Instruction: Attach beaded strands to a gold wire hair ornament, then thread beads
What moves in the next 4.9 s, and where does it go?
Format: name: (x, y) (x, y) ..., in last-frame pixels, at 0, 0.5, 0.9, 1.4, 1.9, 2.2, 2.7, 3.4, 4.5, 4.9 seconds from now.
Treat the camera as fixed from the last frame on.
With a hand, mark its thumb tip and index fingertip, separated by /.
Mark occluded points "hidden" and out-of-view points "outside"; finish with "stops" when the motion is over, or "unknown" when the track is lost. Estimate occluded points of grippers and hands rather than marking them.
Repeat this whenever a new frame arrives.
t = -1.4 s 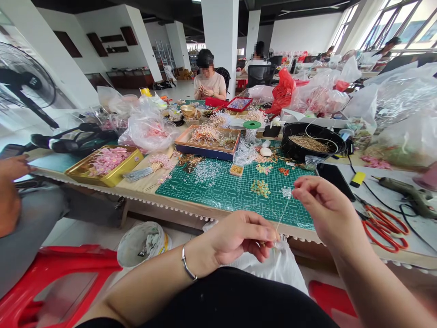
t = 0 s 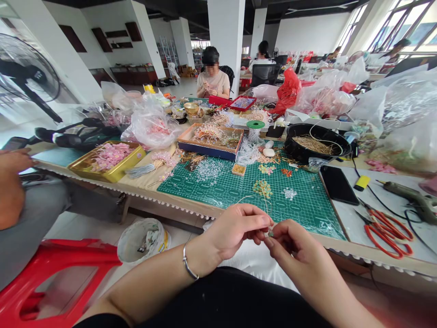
beaded gold wire hair ornament: (270, 232) (275, 243) (272, 247) (277, 254) (274, 229) (276, 212) (294, 235) (293, 241) (278, 230) (279, 219)
left hand: (273, 221)/(270, 225) (279, 238)/(274, 242) (278, 240)/(274, 244) (284, 252)/(278, 253) (277, 222)/(274, 226) (278, 210)/(276, 207) (274, 218)/(274, 230) (285, 254)/(283, 253) (275, 228)/(275, 228) (284, 225)/(269, 219)
right hand: (268, 235)/(271, 243) (284, 194)/(282, 201) (289, 217)/(282, 216) (281, 224)/(282, 230) unknown

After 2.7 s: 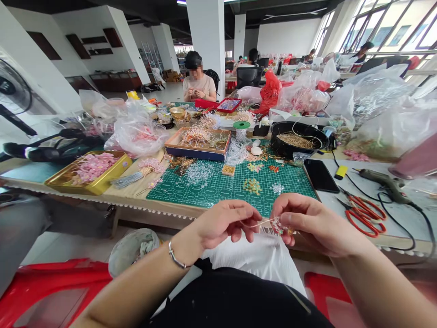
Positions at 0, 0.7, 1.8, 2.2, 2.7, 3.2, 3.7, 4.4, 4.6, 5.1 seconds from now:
beaded gold wire hair ornament: (277, 225) (277, 232) (264, 223) (264, 213) (263, 220) (261, 226) (262, 224) (256, 205) (258, 207) (254, 204)
left hand: (258, 212)/(259, 223) (270, 244)/(268, 244) (260, 221)/(261, 221) (268, 217)/(255, 213) (261, 226)/(257, 224) (258, 229)/(257, 231) (260, 230)/(259, 228) (257, 207)/(253, 212) (259, 207)/(254, 214) (254, 206)/(252, 216)
right hand: (279, 217)/(278, 219) (275, 228)/(273, 232) (266, 216)/(268, 222) (263, 217)/(262, 211) (260, 217)/(270, 228) (262, 225)/(266, 234) (262, 224)/(264, 230) (263, 221)/(257, 216) (266, 220)/(260, 213) (262, 217)/(257, 218)

